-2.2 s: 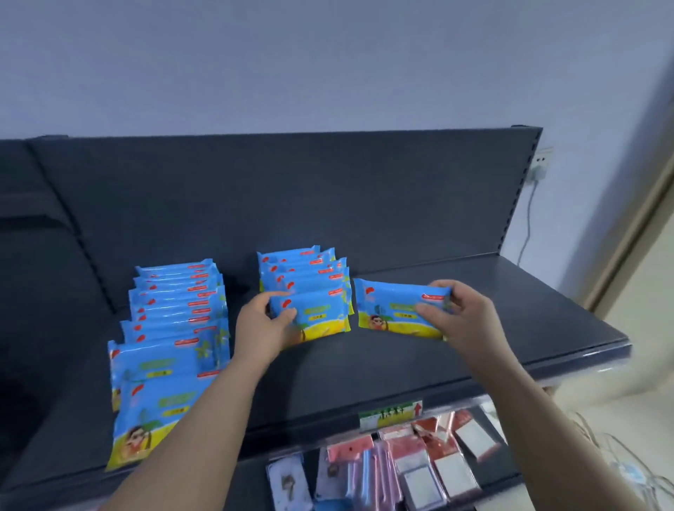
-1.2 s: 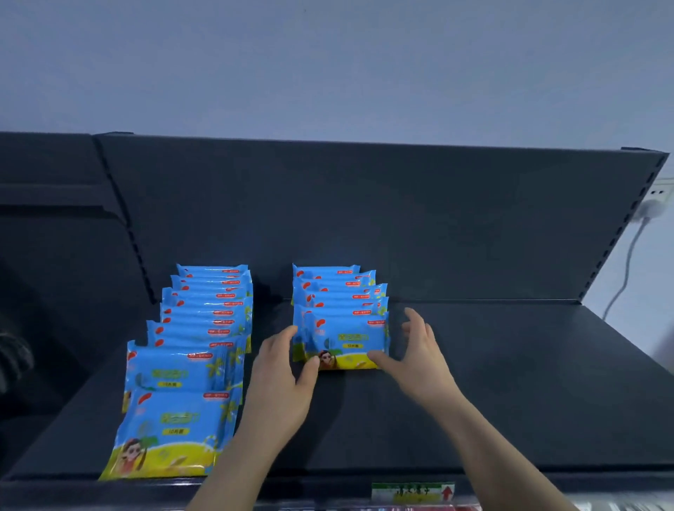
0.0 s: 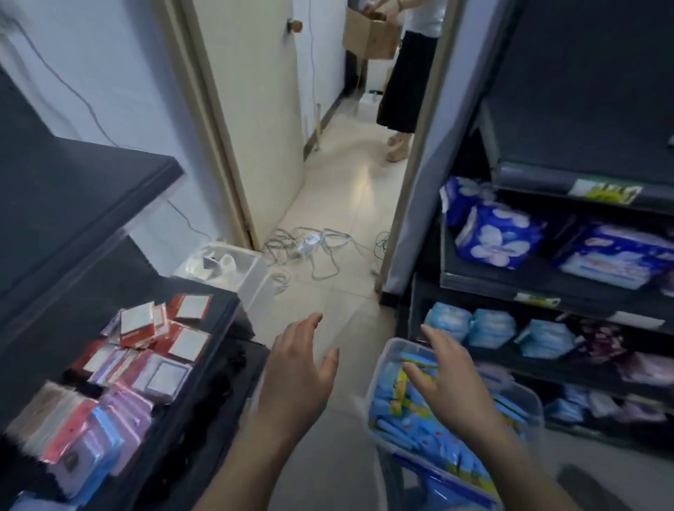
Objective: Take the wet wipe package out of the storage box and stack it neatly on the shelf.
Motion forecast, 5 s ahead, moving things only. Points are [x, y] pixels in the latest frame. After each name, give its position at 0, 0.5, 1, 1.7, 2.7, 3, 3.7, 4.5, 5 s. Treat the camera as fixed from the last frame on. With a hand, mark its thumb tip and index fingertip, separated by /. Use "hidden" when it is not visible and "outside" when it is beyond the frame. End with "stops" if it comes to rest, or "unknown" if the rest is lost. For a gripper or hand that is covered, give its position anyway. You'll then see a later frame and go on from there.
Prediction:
blue and yellow wet wipe pack: hidden hidden hidden [468, 409] [471, 383] [436, 327] outside outside outside
blue and yellow wet wipe pack: hidden hidden [527, 443] [518, 446] [531, 418] [514, 352] [94, 260] outside outside
left hand: [336, 344]/[322, 310] [449, 380]/[436, 362] [481, 418]/[483, 406] [473, 406]/[468, 402] [457, 372]/[463, 360] [430, 322]/[421, 314] outside outside outside
right hand: [404, 360]/[420, 321] [548, 417]/[552, 396] [549, 457]/[545, 442] [529, 457]/[526, 459] [555, 418]/[542, 414] [533, 336]/[529, 346] [100, 255]/[82, 254] outside outside

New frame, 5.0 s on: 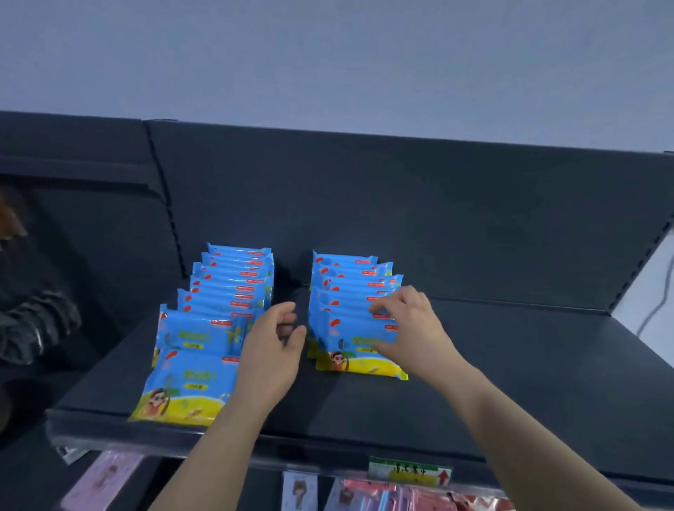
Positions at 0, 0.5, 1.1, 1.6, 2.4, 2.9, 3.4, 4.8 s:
left hand: [301, 327]/[295, 301] [333, 370]/[328, 331] outside unknown
right hand: [370, 341]/[369, 308] [413, 393]/[424, 341] outside unknown

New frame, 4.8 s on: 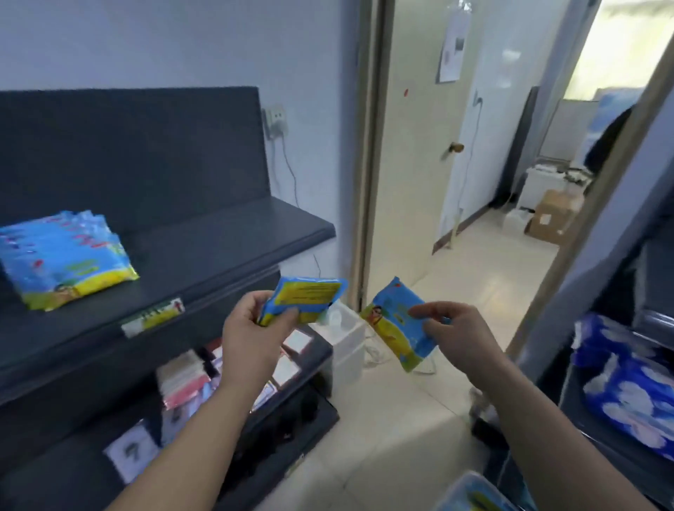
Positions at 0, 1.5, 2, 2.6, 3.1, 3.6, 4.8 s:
blue and yellow wet wipe pack: [301, 298] [74, 277] [55, 277] [55, 277] [55, 277] hidden hidden
blue and yellow wet wipe pack: [401, 323] [139, 249] [94, 270] [73, 263] stops
left hand: [296, 311]/[285, 301] [80, 283]/outside [17, 294]/outside [27, 300]/[2, 271] [227, 349]/[230, 318] [457, 487]/[459, 459] outside
right hand: [431, 321]/[412, 313] [165, 240]/[149, 229] [120, 267]/[107, 248] [126, 281]/[142, 240] [297, 365]/[316, 330] outside outside

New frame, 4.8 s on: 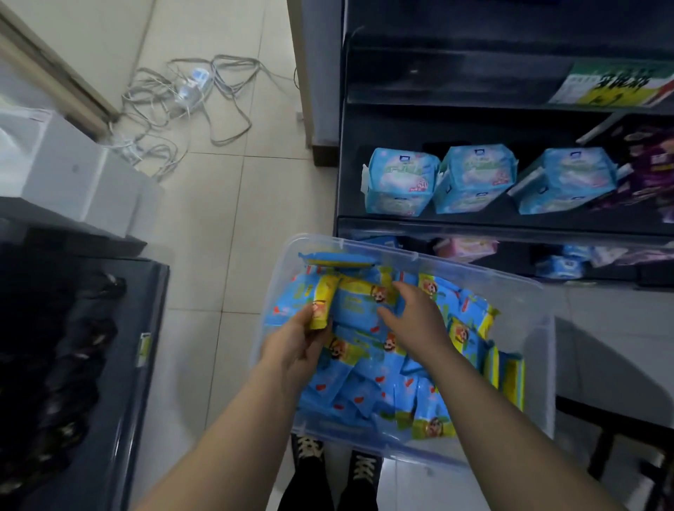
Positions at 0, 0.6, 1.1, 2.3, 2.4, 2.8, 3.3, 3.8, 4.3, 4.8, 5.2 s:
blue and yellow wet wipe pack: [305, 301] [249, 311] hidden hidden hidden hidden hidden hidden hidden hidden hidden
blue and yellow wet wipe pack: [364, 303] [371, 306] outside hidden hidden hidden hidden hidden hidden hidden hidden
left hand: [315, 307]/[322, 311] [248, 334]/[233, 330] unknown
right hand: [377, 306]/[392, 278] [380, 312]/[385, 305] unknown

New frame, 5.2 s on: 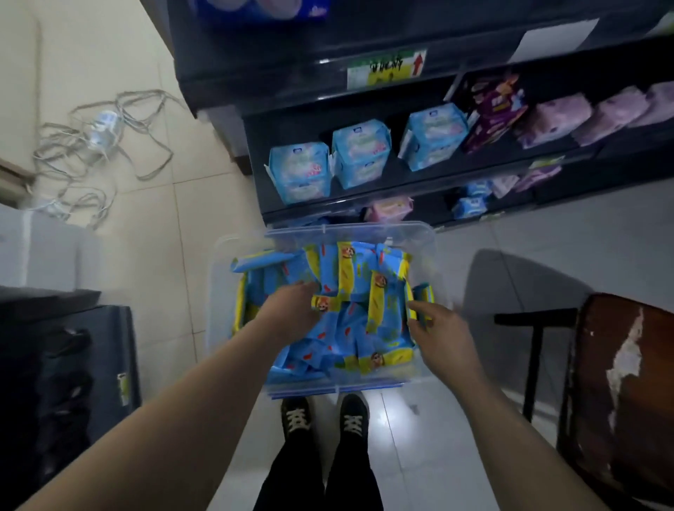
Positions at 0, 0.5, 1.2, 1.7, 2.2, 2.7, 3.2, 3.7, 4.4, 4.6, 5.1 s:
blue and yellow wet wipe pack: hidden [303, 294] [263, 274] outside hidden hidden hidden hidden hidden hidden hidden
blue and yellow wet wipe pack: [386, 305] [386, 302] [359, 292] [10, 271] hidden hidden hidden hidden hidden hidden hidden
left hand: [318, 309]/[316, 280] [325, 317]/[319, 298] [256, 265]/[249, 262] outside unknown
right hand: [410, 321]/[406, 304] [390, 314]/[397, 304] [363, 310]/[366, 291] [64, 315]/outside unknown

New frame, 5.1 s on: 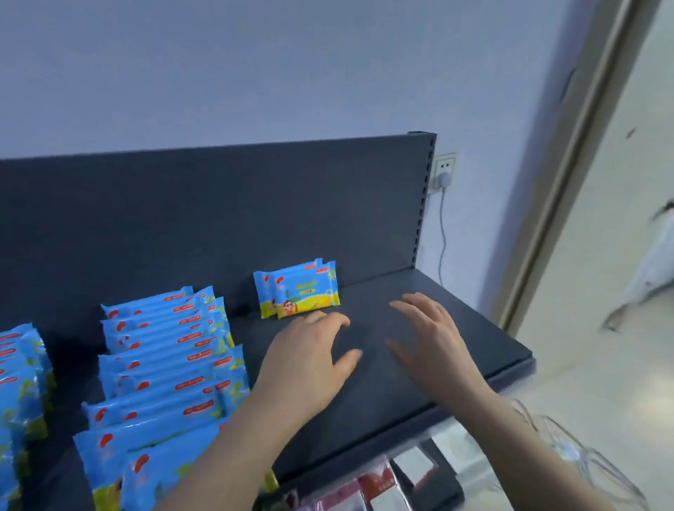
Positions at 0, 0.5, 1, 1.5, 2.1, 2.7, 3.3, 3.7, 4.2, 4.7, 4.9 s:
blue and yellow wet wipe pack: hidden hidden outside outside outside outside outside outside [584, 510] [343, 326] [319, 310]
blue and yellow wet wipe pack: hidden hidden hidden hidden hidden hidden hidden hidden outside [469, 329] [430, 292]
left hand: [364, 340]/[356, 311] outside unknown
right hand: [387, 343]/[391, 303] outside unknown

